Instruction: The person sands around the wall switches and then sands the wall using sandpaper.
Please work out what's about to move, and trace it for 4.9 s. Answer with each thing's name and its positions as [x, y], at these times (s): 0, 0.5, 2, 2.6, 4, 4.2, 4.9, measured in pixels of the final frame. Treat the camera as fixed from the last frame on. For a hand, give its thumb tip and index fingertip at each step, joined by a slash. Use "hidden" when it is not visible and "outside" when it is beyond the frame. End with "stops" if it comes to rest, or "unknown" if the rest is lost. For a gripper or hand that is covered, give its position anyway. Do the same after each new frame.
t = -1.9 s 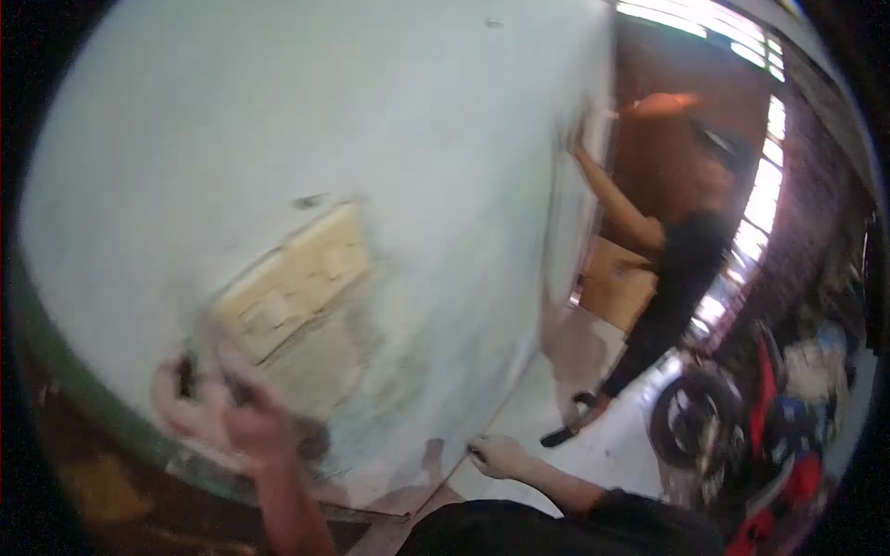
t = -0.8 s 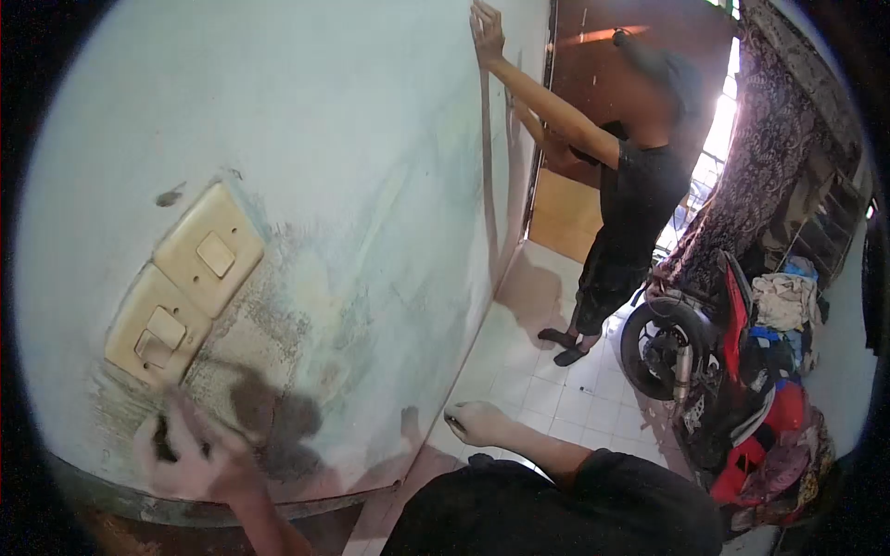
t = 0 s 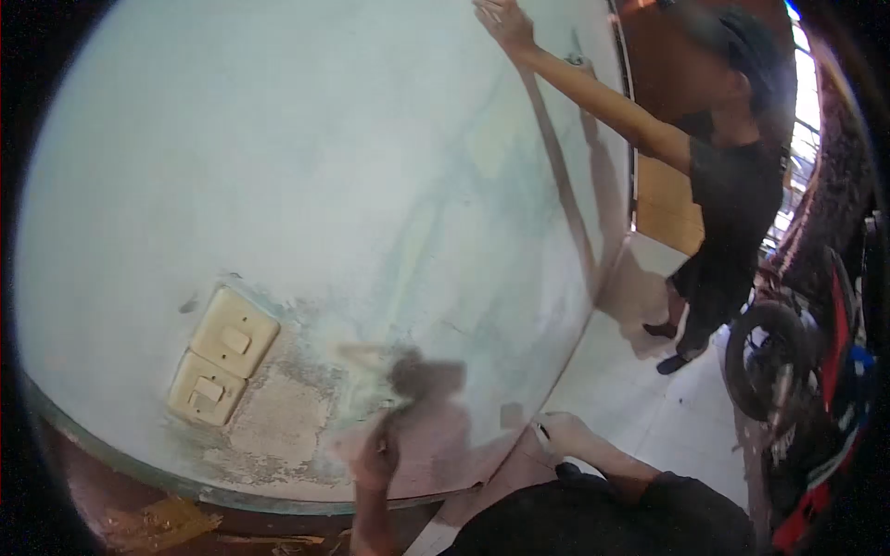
folded sandpaper piece: [544, 432] [446, 433] [381, 252] [334, 267] [255, 313] [226, 293] [233, 288]
dark folded sandpaper piece: [381, 443] [426, 452] hidden hidden hidden hidden hidden
left hand: [385, 426]/[386, 416] [435, 456]/[426, 444] [339, 469]/[326, 448] [307, 464]/[295, 441] [308, 455]/[294, 440] stops
right hand: [535, 430]/[535, 424] [454, 423]/[445, 419] [380, 286]/[382, 235] [349, 293]/[349, 281] [292, 323]/[256, 314] [276, 315]/[235, 297] [287, 318]/[239, 302]

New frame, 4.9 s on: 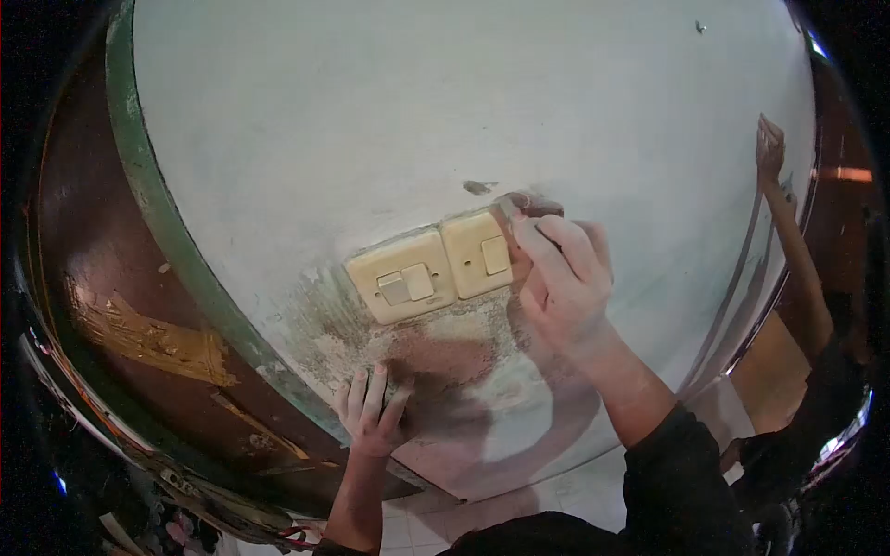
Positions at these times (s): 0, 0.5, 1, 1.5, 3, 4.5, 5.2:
folded sandpaper piece: [509, 208] [513, 231] [494, 221] [469, 232] [631, 469] hidden hidden
left hand: [403, 398]/[405, 380] [401, 403]/[411, 380] [406, 402]/[413, 379] [409, 404]/[412, 381] [420, 425]/[432, 406] [542, 374]/[581, 335] [522, 361]/[557, 300]
right hand: [537, 273]/[520, 227] [544, 276]/[520, 233] [534, 268]/[504, 228] [522, 277]/[491, 233] [631, 473]/[632, 471] [656, 541]/[657, 546] [654, 517]/[656, 524]

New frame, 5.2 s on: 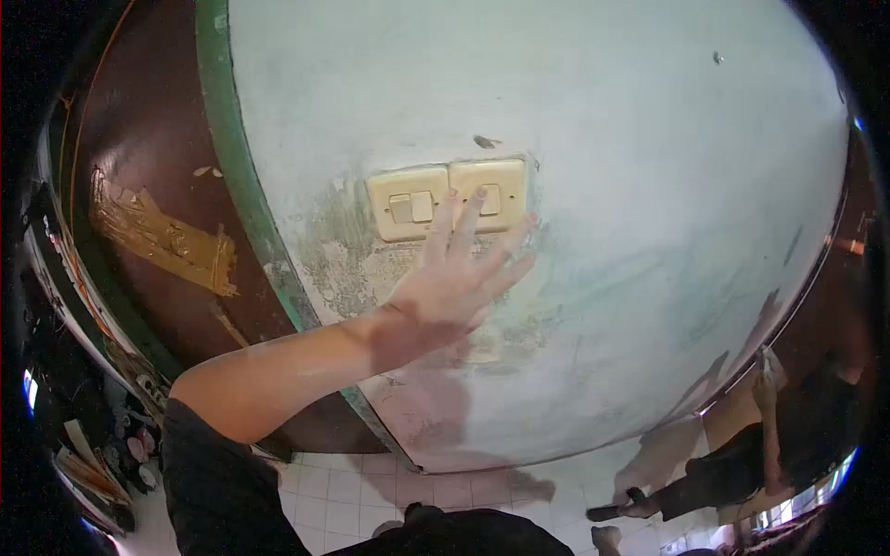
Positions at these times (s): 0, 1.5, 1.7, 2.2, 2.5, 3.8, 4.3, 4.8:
folded sandpaper piece: hidden [525, 300] [534, 298] [560, 284] [584, 280] [662, 260] [575, 304] [576, 309]
left hand: [492, 302]/[532, 252] [374, 382]/[385, 367] [388, 385]/[394, 369] [393, 386]/[402, 371] [393, 386]/[402, 374] [391, 389]/[396, 375] stops
right hand: [595, 528]/[596, 536] [497, 320]/[539, 300] [501, 321]/[553, 301] [536, 299]/[579, 286] [553, 285]/[596, 279] [625, 300]/[667, 261] [541, 333]/[575, 306] [538, 333]/[563, 319]

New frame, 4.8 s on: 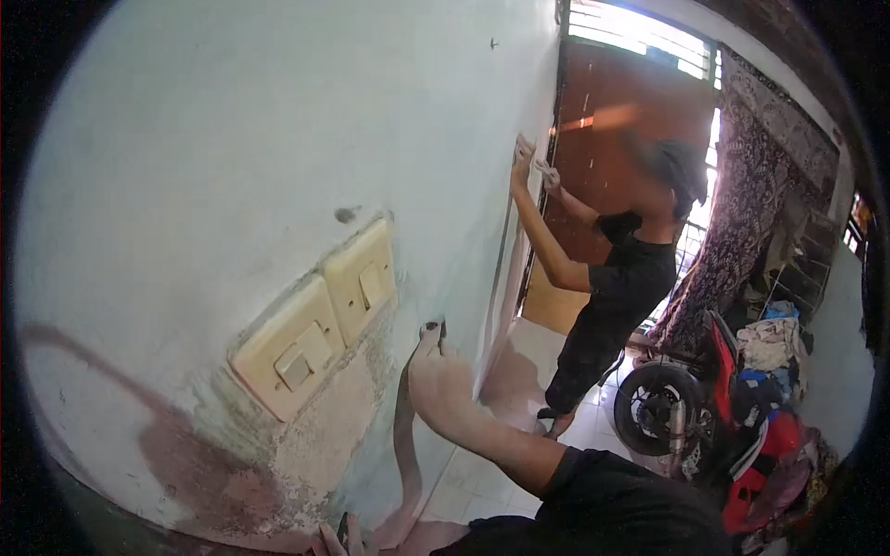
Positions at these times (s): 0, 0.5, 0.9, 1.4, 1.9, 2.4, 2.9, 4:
folded sandpaper piece: [434, 329] [431, 333] [404, 447] [420, 508] [419, 473] [411, 472] [432, 458] [458, 347]
dark folded sandpaper piece: [343, 530] [343, 527] [365, 535] [383, 536] [388, 506] [373, 485] [396, 484] hidden
left hand: [355, 530]/[344, 515] [351, 529]/[348, 512] [410, 538]/[403, 521] [398, 529]/[395, 519] [405, 492]/[394, 481] [389, 478]/[386, 478] [410, 476]/[399, 470] [406, 477]/[408, 448]
right hand: [422, 373]/[430, 345] [426, 364]/[427, 343] [413, 453]/[405, 446] [418, 520]/[419, 518] [427, 482]/[406, 468] [428, 463]/[415, 463] [432, 465]/[426, 459] [456, 346]/[452, 349]

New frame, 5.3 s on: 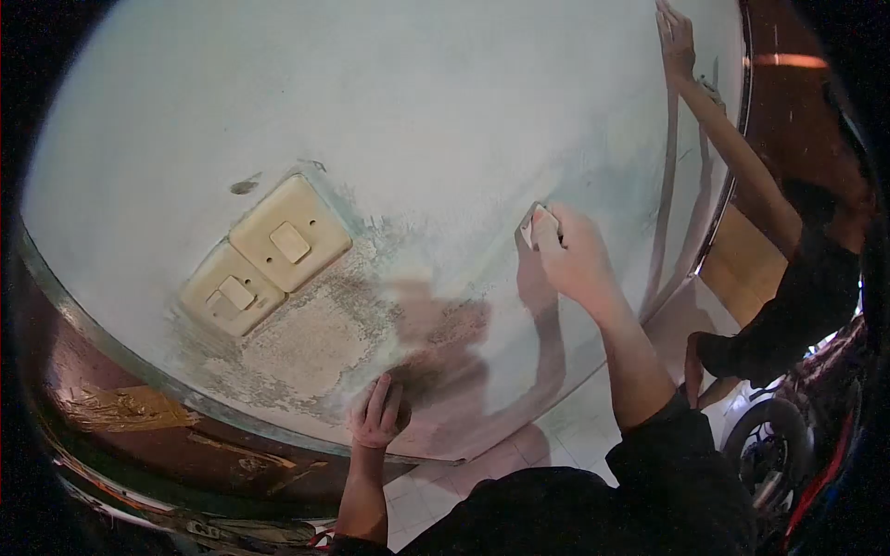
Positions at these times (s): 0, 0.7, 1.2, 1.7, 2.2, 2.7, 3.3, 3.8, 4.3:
folded sandpaper piece: [537, 225] [525, 223] [522, 231] [554, 196] [549, 190] [545, 179] [521, 216] [512, 234] [493, 379]
left hand: [396, 398]/[398, 385] [397, 396]/[399, 385] [397, 397]/[399, 386] [396, 398]/[399, 388] [396, 397]/[398, 387] [397, 396]/[400, 388] [399, 398]/[399, 388] [398, 396]/[401, 385] [460, 415]/[451, 396]
right hand: [544, 213]/[548, 227] [531, 210]/[526, 228] [532, 218]/[535, 237] [560, 182]/[560, 196] [549, 185]/[545, 195] [549, 174]/[546, 188] [522, 220]/[522, 223] [509, 251]/[527, 236] [506, 379]/[506, 372]

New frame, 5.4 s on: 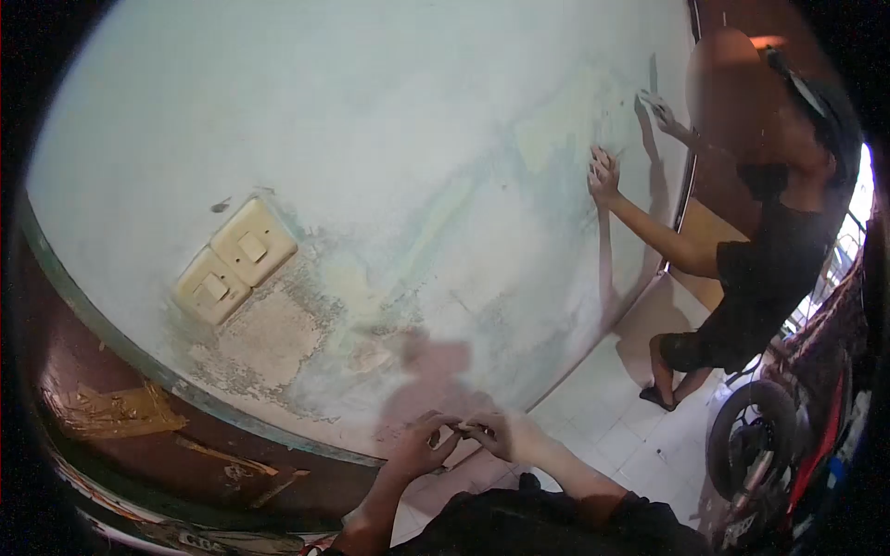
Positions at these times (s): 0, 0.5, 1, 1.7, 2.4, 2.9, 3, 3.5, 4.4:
folded sandpaper piece: [470, 428] [498, 427] [538, 431] [528, 439] [509, 491] [485, 489] [483, 485] [452, 478] [434, 446]
dark folded sandpaper piece: [445, 432] [471, 427] [494, 434] [505, 432] [480, 471] [450, 469] [444, 469] [413, 462] [418, 444]
left hand: [459, 437]/[459, 420] [483, 431]/[483, 419] [518, 436]/[519, 426] [520, 441]/[514, 436] [491, 480]/[493, 471] [468, 477]/[472, 469] [460, 475]/[464, 466] [431, 469]/[427, 459] [428, 453]/[431, 438]
right hand: [472, 433]/[470, 426] [501, 429]/[500, 422] [536, 433]/[533, 423] [532, 447]/[533, 433] [511, 494]/[517, 485] [476, 500]/[481, 485] [471, 496]/[477, 481] [456, 480]/[465, 479] [428, 454]/[437, 431]

